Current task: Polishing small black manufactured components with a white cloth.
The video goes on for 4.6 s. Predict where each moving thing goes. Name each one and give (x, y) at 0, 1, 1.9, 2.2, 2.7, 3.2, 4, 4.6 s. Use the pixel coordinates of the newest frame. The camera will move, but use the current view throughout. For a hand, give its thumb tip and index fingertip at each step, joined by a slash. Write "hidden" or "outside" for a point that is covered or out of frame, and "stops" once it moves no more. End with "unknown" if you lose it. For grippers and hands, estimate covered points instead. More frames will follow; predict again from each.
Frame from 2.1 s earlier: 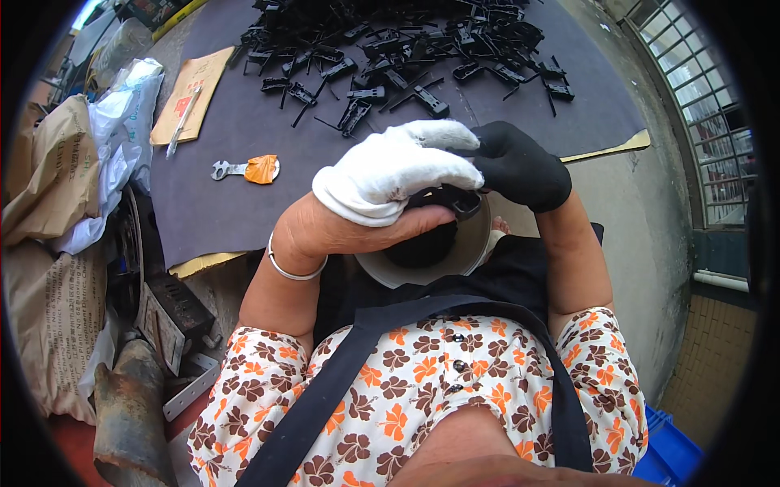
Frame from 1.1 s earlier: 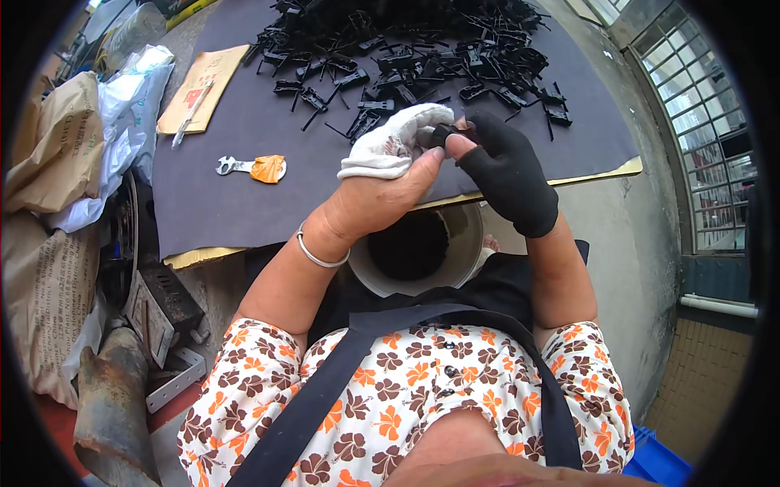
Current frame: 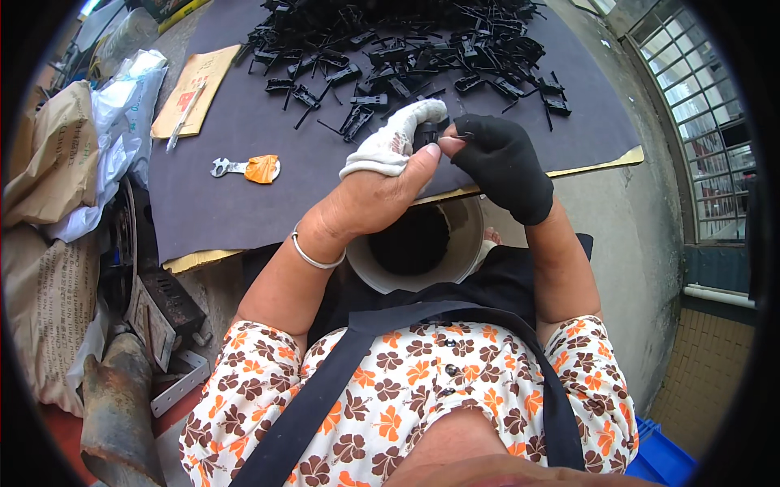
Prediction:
black plastic component: hidden (434, 109) (461, 155) (460, 173) (450, 152) (440, 131) (427, 142) (422, 141)
small thin metal wrench: (453, 136) hidden hidden hidden (484, 162) hidden hidden (459, 132)
left hand: (429, 144)/(436, 110) (419, 169)/(429, 161) (454, 180)/(465, 128) (461, 180)/(468, 151) (441, 143)/(446, 114) (441, 151)/(438, 119) (432, 153)/(428, 122) (429, 156)/(443, 129)
right hand: (446, 146)/(442, 138) (445, 125)/(456, 104) (476, 101)/(458, 115) (460, 119)/(450, 123) (426, 171)/(433, 140) (451, 139)/(449, 140) (435, 143)/(426, 143) (439, 152)/(441, 132)

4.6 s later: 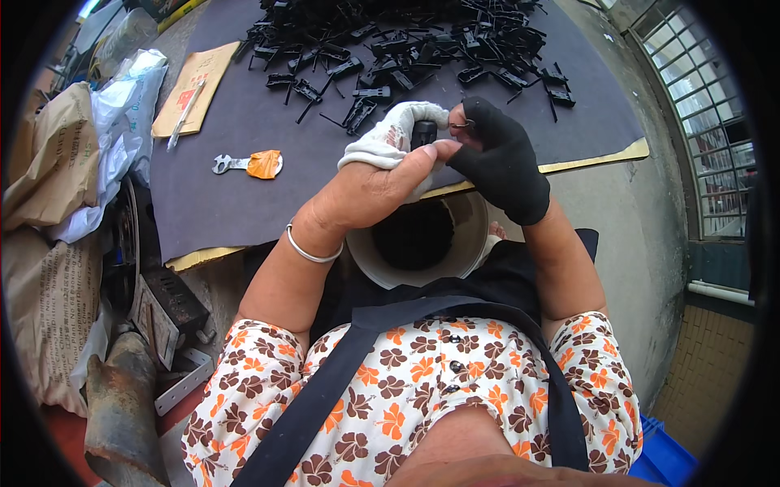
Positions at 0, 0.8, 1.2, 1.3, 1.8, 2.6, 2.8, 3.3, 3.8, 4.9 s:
black plastic component: (423, 135) (404, 186) hidden hidden hidden hidden hidden hidden hidden hidden
black plastic component: (358, 114) (358, 114) (358, 114) (356, 130) (409, 121) (402, 129) (404, 125) (392, 121) (406, 131) hidden
small thin metal wrench: (461, 125) (407, 138) (383, 145) (384, 173) (429, 129) (435, 130) (436, 131) (440, 131) (436, 135) hidden
left hand: (430, 151)/(444, 123) (408, 197)/(413, 154) (353, 129)/(346, 107) (361, 133)/(353, 106) (408, 152)/(415, 115) (409, 141)/(406, 111) (412, 139)/(401, 107) (398, 127)/(404, 93) (417, 147)/(422, 124) (370, 118)/(373, 102)
right hand: (441, 146)/(443, 126) (426, 151)/(437, 156) (393, 148)/(391, 137) (395, 158)/(394, 152) (404, 140)/(417, 137) (412, 131)/(405, 131) (420, 129)/(411, 130) (436, 143)/(435, 128) (431, 143)/(431, 139) (426, 107)/(423, 93)

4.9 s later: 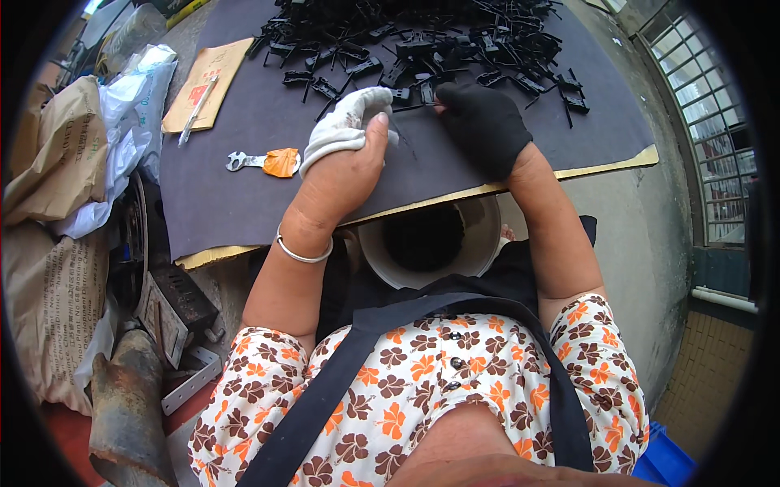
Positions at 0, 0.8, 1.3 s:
black plastic component: (428, 94) (443, 125) (432, 130)
left hand: (392, 118)/(394, 102) (442, 142)/(441, 114) (439, 140)/(436, 110)
right hand: (444, 108)/(441, 95) (453, 126)/(450, 124) (444, 129)/(434, 129)

